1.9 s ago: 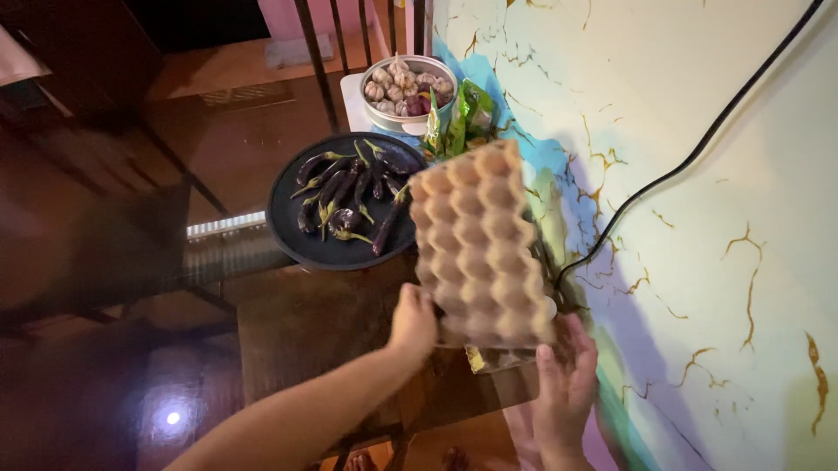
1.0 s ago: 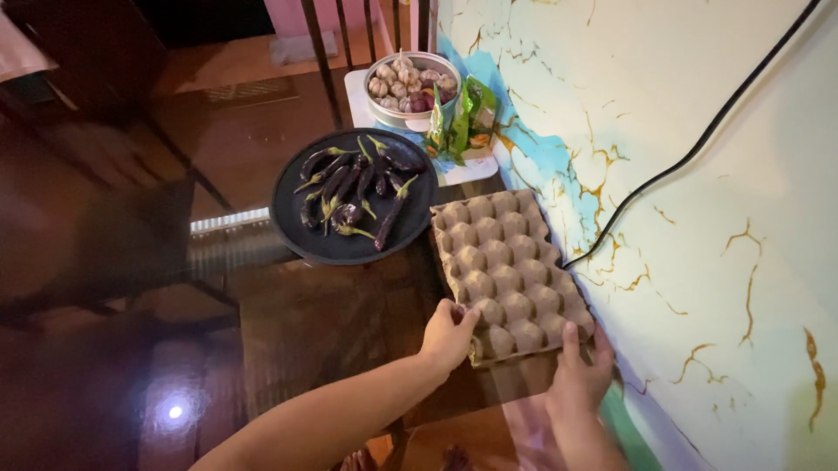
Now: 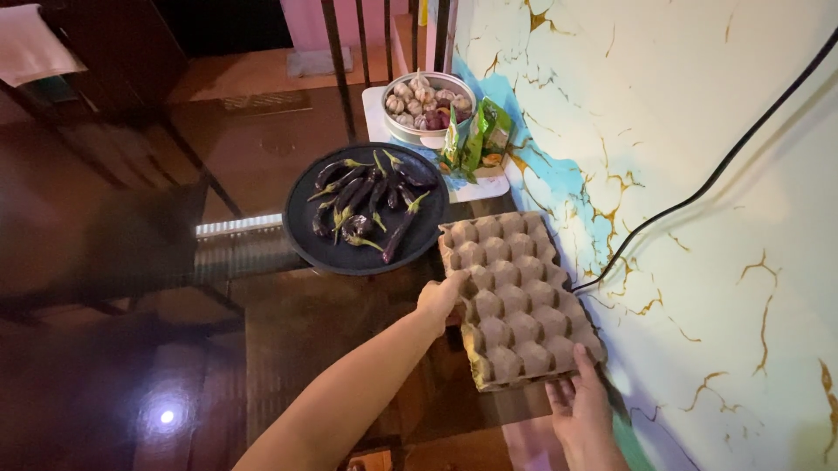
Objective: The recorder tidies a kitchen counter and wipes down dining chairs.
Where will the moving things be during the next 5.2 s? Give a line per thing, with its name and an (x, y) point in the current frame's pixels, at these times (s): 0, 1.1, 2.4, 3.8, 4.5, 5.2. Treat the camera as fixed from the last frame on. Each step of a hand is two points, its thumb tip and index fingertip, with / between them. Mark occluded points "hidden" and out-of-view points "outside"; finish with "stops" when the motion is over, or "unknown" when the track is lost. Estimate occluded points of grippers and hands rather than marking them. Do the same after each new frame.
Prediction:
cardboard egg tray: (519, 298) (518, 327) stops
dark metal dining chair: hidden (336, 458) (336, 458) (336, 458) (336, 458) (444, 409)
left hand: (464, 270)/(454, 287) (418, 294)/(408, 295) outside outside outside outside/(250, 452)
right hand: (580, 349)/(576, 351) (480, 348)/(462, 359) outside outside outside outside

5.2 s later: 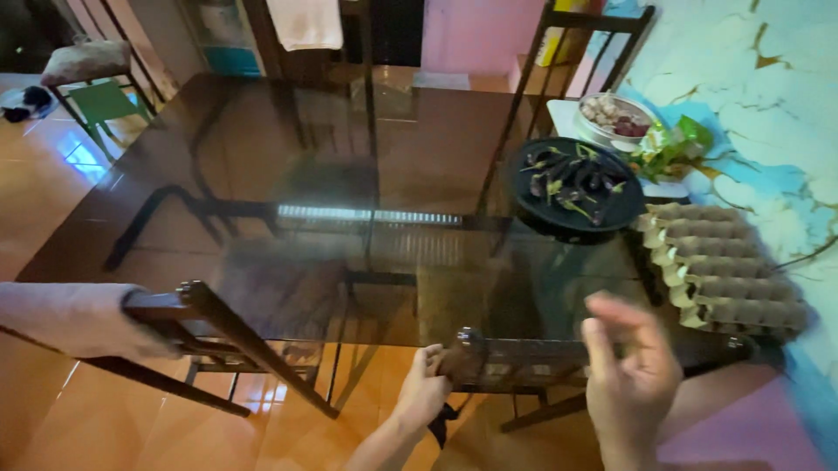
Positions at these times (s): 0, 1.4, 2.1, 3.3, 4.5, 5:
dark metal dining chair: (566, 373) (603, 377) (614, 370) (495, 406) hidden hidden
left hand: (450, 376)/(441, 348) (476, 375)/(475, 370) (485, 368)/(481, 353) (327, 395)/(333, 383) outside outside
right hand: (590, 323)/(596, 310) (713, 332)/(713, 352) (727, 329)/(729, 335) (378, 346)/(377, 311) outside outside

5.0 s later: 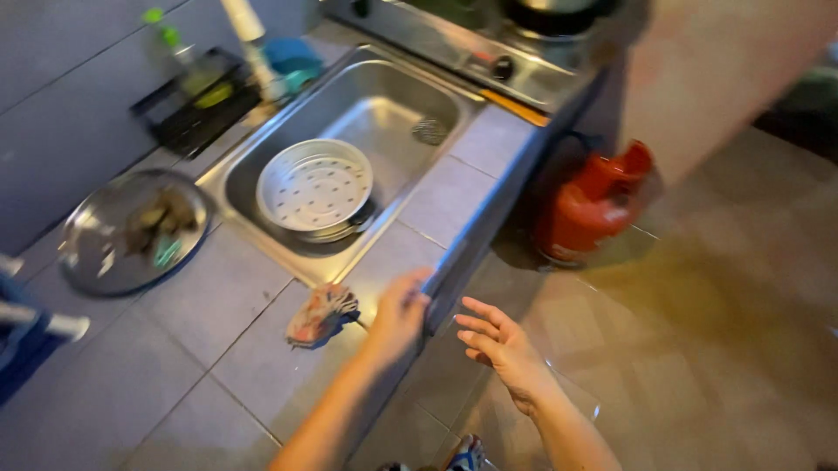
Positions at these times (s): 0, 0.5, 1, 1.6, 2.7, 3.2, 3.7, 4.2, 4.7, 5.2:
pink patterned rag: (322, 315) (331, 302) (106, 329) hidden hidden hidden hidden hidden (383, 187) (389, 175)
left hand: (424, 298)/(428, 274) (310, 294)/(321, 267) (115, 311)/(90, 290) (242, 206)/(231, 183) (418, 116)/(411, 96) (284, 227)/(269, 205) (359, 209)/(328, 181) (403, 168)/(375, 156) (391, 201)/(392, 190) (398, 183)/(393, 190)
right hand: (469, 335)/(467, 304) (366, 287)/(359, 275) (308, 232)/(305, 230) (335, 152)/(329, 151) (423, 93)/(420, 90) (346, 126)/(340, 124) (353, 164)/(348, 162) (408, 180)/(407, 178) (404, 202)/(401, 194) (397, 191)/(401, 177)

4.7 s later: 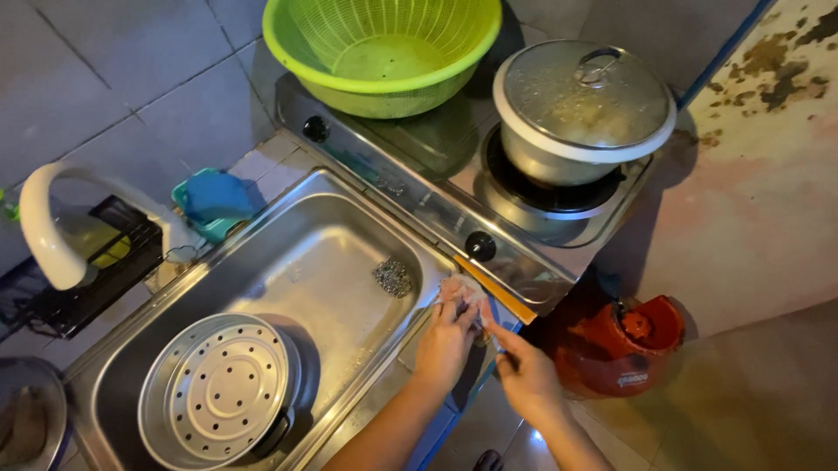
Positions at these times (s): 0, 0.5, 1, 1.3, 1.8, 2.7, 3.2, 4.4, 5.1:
pink patterned rag: (462, 297) (480, 286) (525, 298) (522, 303) hidden hidden hidden hidden hidden
left hand: (474, 333)/(476, 306) (487, 294)/(475, 286) (527, 364)/(526, 290) (644, 435)/(646, 377) outside outside outside outside outside
right hand: (497, 354)/(491, 323) (490, 339)/(493, 288) (550, 376)/(553, 327) (661, 429)/(676, 385) outside outside outside outside outside

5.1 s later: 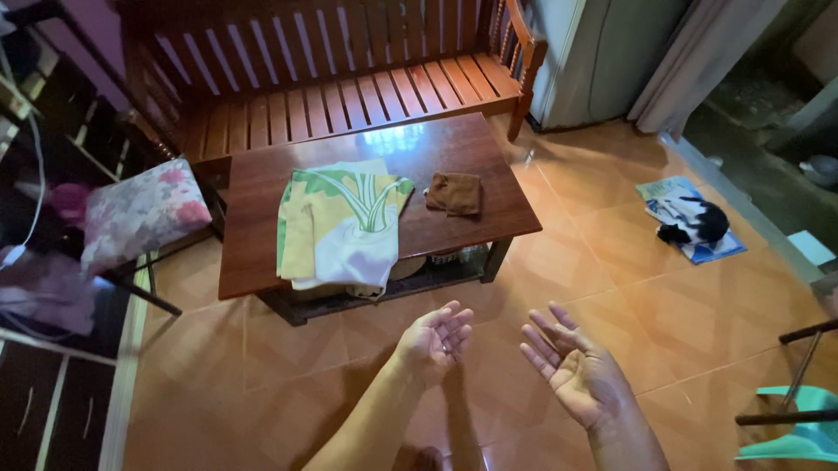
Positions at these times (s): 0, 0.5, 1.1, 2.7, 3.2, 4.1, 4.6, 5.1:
brown cloth: (453, 194) (453, 194) (453, 194) (674, 372) outside outside outside outside
left hand: (445, 312)/(455, 305) (464, 239)/(470, 240) (480, 222)/(469, 210) (632, 361)/(655, 371) unknown
right hand: (563, 327)/(551, 308) (550, 241)/(542, 235) (525, 192)/(521, 192) (727, 388)/(693, 357) outside outside outside outside

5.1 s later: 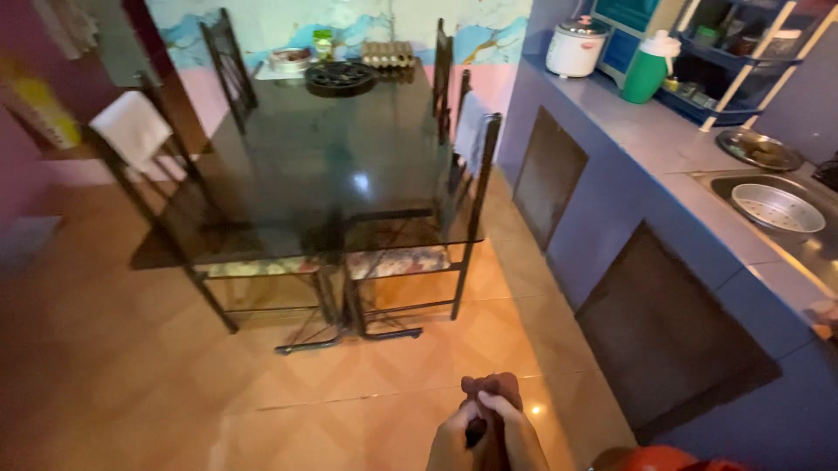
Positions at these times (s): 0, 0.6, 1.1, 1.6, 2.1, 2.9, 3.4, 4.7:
dark metal dining chair: (443, 76) (443, 76) (443, 76) (443, 76) (443, 76) (443, 76) (443, 76) (418, 98)
brown cloth: (495, 408) (601, 344) (597, 259) (583, 184) (562, 138) (486, 76) (458, 50) (424, 61)
left hand: (491, 451)/(488, 435) (606, 336)/(605, 327) (599, 227)/(601, 232) (593, 160)/(581, 163) (567, 124)/(552, 127) (485, 70)/(473, 68) (462, 50)/(451, 43) (427, 51)/(422, 47)
right hand: (486, 399)/(482, 387) (606, 312)/(593, 319) (607, 222)/(590, 231) (598, 163)/(572, 171) (574, 132)/(558, 142) (510, 87)/(503, 93) (476, 72)/(468, 76) (411, 69)/(413, 75)

